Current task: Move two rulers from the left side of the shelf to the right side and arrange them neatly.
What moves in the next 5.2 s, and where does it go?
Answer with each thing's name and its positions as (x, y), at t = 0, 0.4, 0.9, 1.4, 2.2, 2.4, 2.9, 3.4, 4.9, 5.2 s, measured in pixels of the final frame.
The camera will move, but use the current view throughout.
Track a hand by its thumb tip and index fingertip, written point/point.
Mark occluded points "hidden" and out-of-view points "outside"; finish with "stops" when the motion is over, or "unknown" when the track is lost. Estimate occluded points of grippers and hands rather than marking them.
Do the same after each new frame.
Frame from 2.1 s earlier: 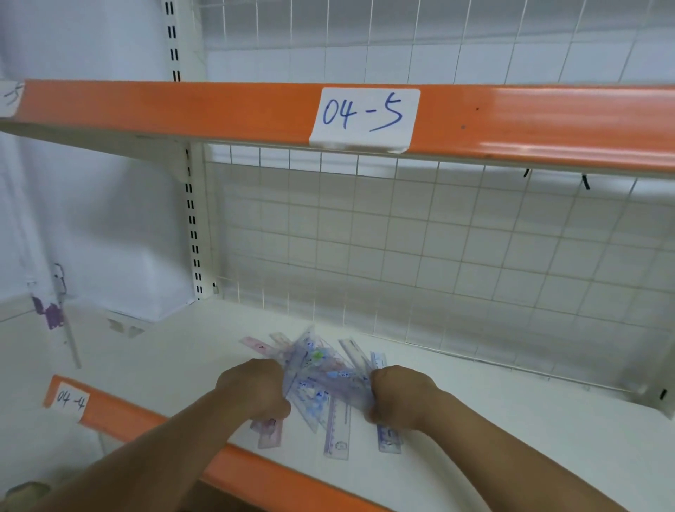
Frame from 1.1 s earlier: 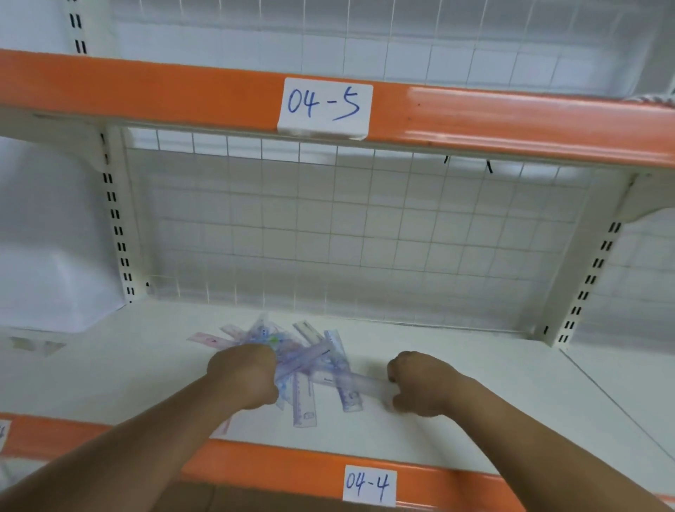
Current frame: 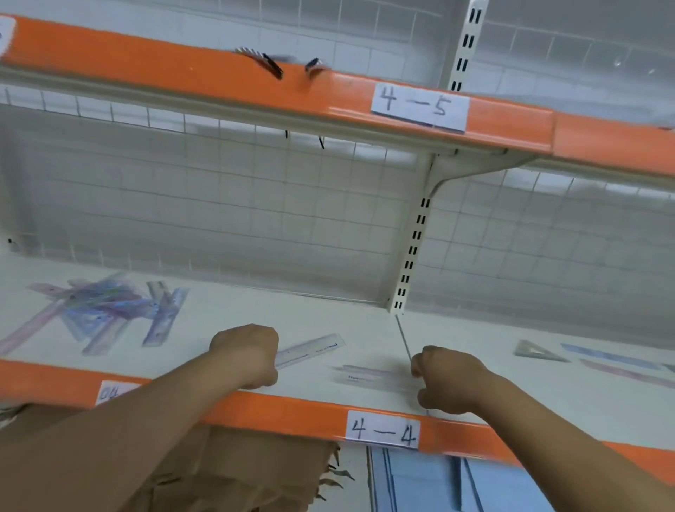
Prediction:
clear purple-tinted ruler: (305, 353) (416, 367) (497, 361) (549, 358) outside outside outside stops
clear purple-tinted ruler: (381, 379) (496, 400) (573, 394) (625, 392) outside outside outside outside outside outside
left hand: (263, 364)/(262, 357) (383, 377)/(379, 368) (465, 361)/(464, 354) (519, 359)/(518, 349) (669, 416)/(646, 400) outside/(661, 406) (659, 421)/(625, 407) (615, 413)/(589, 408) (636, 411)/(608, 408) (632, 411)/(607, 409)
right hand: (417, 383)/(411, 366) (536, 409)/(522, 388) (615, 404)/(597, 386) (665, 401)/(642, 383) outside outside outside outside outside outside

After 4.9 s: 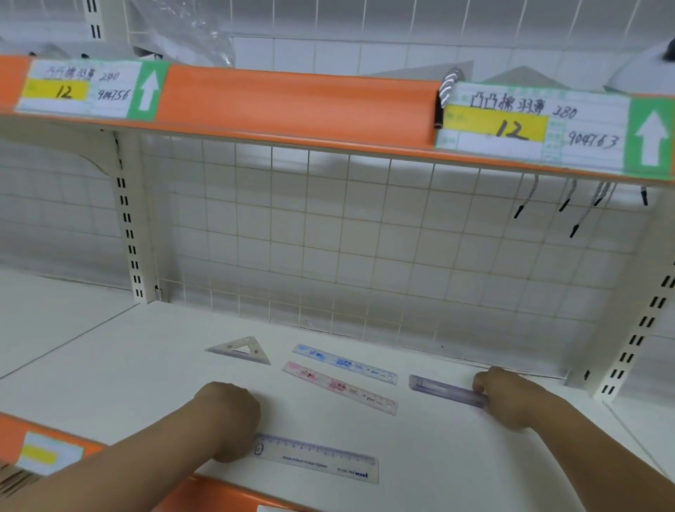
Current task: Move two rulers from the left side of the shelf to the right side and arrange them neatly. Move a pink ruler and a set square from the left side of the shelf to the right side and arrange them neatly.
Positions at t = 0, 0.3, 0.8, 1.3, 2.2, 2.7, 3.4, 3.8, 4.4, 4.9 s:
clear purple-tinted ruler: (315, 458) (315, 458) (309, 454) (319, 446) (453, 392) (453, 391) (451, 391) (418, 381) (458, 386) (458, 386)
left hand: (239, 423)/(234, 418) (235, 423)/(232, 419) (239, 423)/(235, 417) (236, 421)/(236, 416) (251, 417)/(249, 415) (257, 423)/(254, 420) (259, 422)/(254, 419) (255, 417)/(254, 412) (219, 400)/(212, 398) (13, 403)/(6, 406)
right hand: (484, 396)/(475, 394) (458, 387)/(450, 375) (344, 470)/(355, 442) (349, 464)/(355, 435) (485, 404)/(481, 399) (480, 398)/(480, 394) (483, 402)/(478, 398) (429, 395)/(434, 398) (314, 406)/(323, 407) (114, 407)/(139, 403)

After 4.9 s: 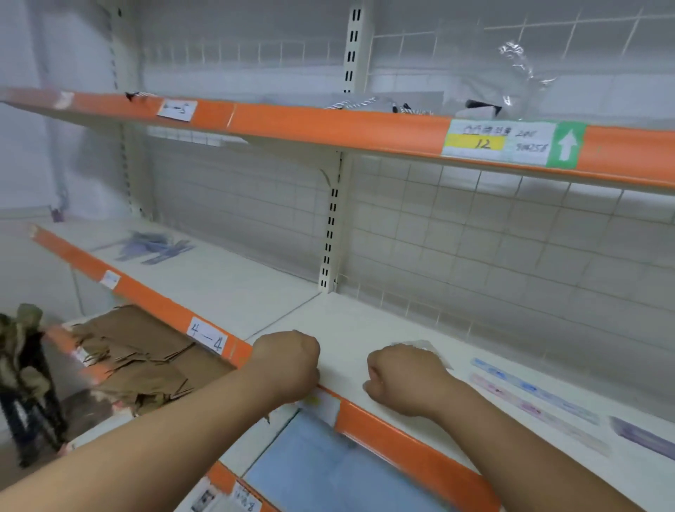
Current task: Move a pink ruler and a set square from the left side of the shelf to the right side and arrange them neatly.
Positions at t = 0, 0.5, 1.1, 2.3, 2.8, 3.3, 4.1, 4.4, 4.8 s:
pink patterned ruler: hidden (103, 249) (103, 249) (103, 249) (103, 249) (102, 251) (126, 243) (131, 242) (129, 237)
blue patterned set square: hidden hidden hidden hidden (156, 247) (158, 248) (171, 246) (179, 240) (170, 247)
left hand: (310, 354)/(302, 355) (174, 310)/(160, 313) (134, 265)/(122, 267) (110, 231)/(117, 235) (122, 242)/(109, 242) (117, 245)/(107, 242) (114, 246)/(118, 244) (111, 242)/(118, 239) (118, 245)/(116, 239)
right hand: (370, 376)/(381, 377) (225, 321)/(237, 321) (175, 271)/(186, 274) (147, 247)/(146, 247) (151, 249)/(169, 247) (158, 249)/(170, 251) (171, 252)/(183, 245) (183, 241)/(192, 236) (168, 250)/(179, 248)

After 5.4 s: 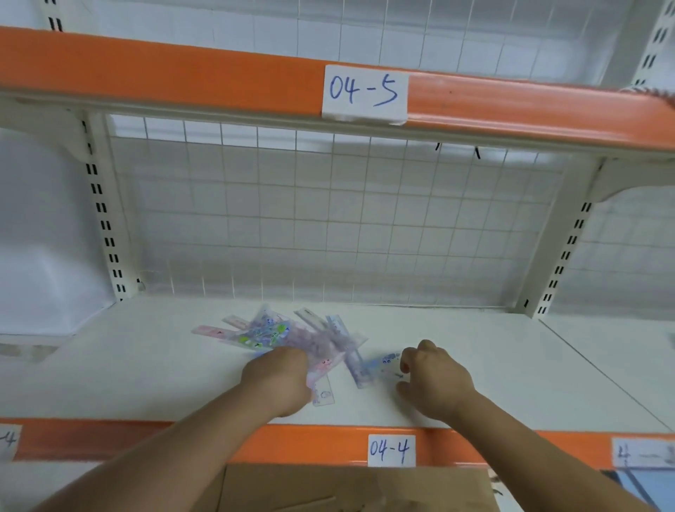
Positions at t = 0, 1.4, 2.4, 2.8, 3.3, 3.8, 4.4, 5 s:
pink patterned ruler: (330, 362) outside outside outside outside outside outside outside
blue patterned set square: (388, 366) outside outside outside outside outside hidden hidden
left hand: (310, 381)/(301, 371) (672, 409)/(647, 395) outside outside outside outside outside outside
right hand: (401, 374)/(404, 360) outside outside outside outside outside outside outside

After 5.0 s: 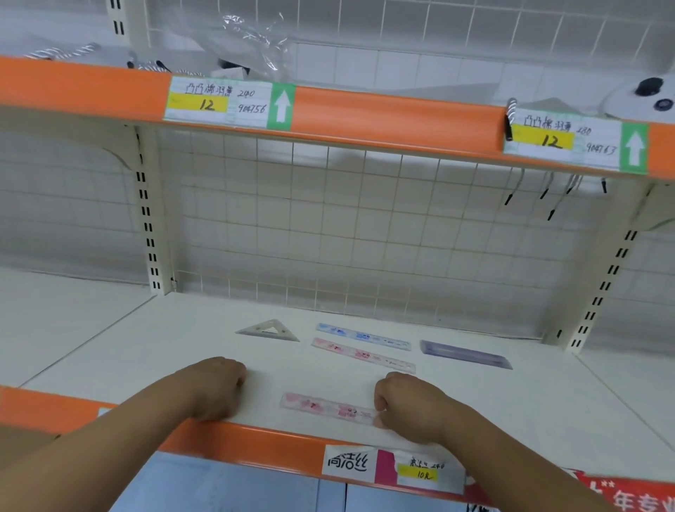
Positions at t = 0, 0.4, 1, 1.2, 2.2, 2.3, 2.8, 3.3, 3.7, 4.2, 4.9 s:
pink patterned ruler: (332, 410) (335, 408) (338, 381) (347, 359) (356, 340) (356, 341) (380, 351) stops
blue patterned set square: hidden hidden hidden (458, 426) (458, 426) (458, 426) (458, 426) (474, 428) (470, 427) (459, 415) (453, 414)
left hand: (228, 389)/(242, 379) (232, 389)/(240, 380) (237, 389)/(241, 381) (239, 389)/(243, 378) (256, 378)/(254, 373) (255, 378)/(254, 374) (307, 389)/(306, 379) (349, 410)/(339, 385) stops
right hand: (373, 411)/(378, 400) (380, 409)/(371, 393) (388, 394)/(387, 390) (393, 375)/(386, 368) (392, 357)/(382, 355) (391, 356)/(381, 355) (435, 370)/(433, 368) (478, 450)/(463, 393) (476, 444)/(465, 400) (475, 429)/(447, 376) (482, 431)/(450, 385)

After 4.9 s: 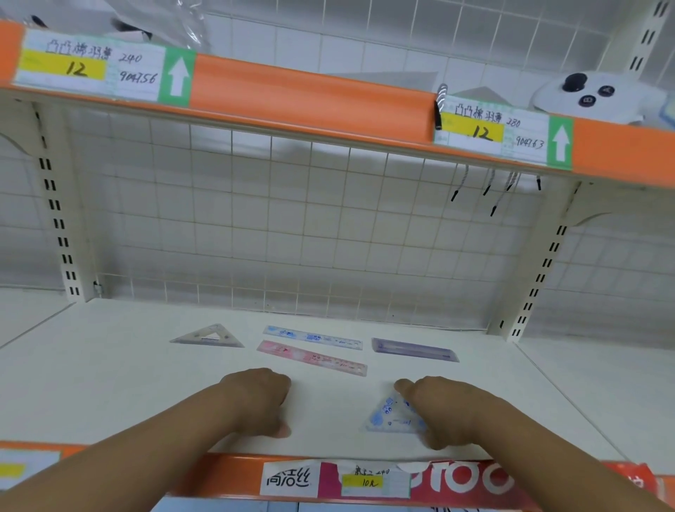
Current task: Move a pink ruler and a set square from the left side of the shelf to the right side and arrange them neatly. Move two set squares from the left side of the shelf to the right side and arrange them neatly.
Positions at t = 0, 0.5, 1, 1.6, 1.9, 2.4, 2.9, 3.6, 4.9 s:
blue patterned set square: (399, 416) (418, 384) (417, 381) (416, 376) (416, 376) (415, 384) (413, 394) hidden hidden
left hand: (293, 425)/(282, 398) (292, 426)/(281, 396) (292, 426)/(281, 395) (293, 427)/(280, 398) (295, 424)/(280, 397) (267, 392)/(248, 383) (129, 412)/(113, 413) outside outside
right hand: (428, 429)/(399, 384) (441, 399)/(416, 348) (443, 394)/(418, 355) (438, 372)/(428, 376) (435, 370)/(424, 370) (340, 376)/(352, 372) (205, 386)/(223, 381) outside outside

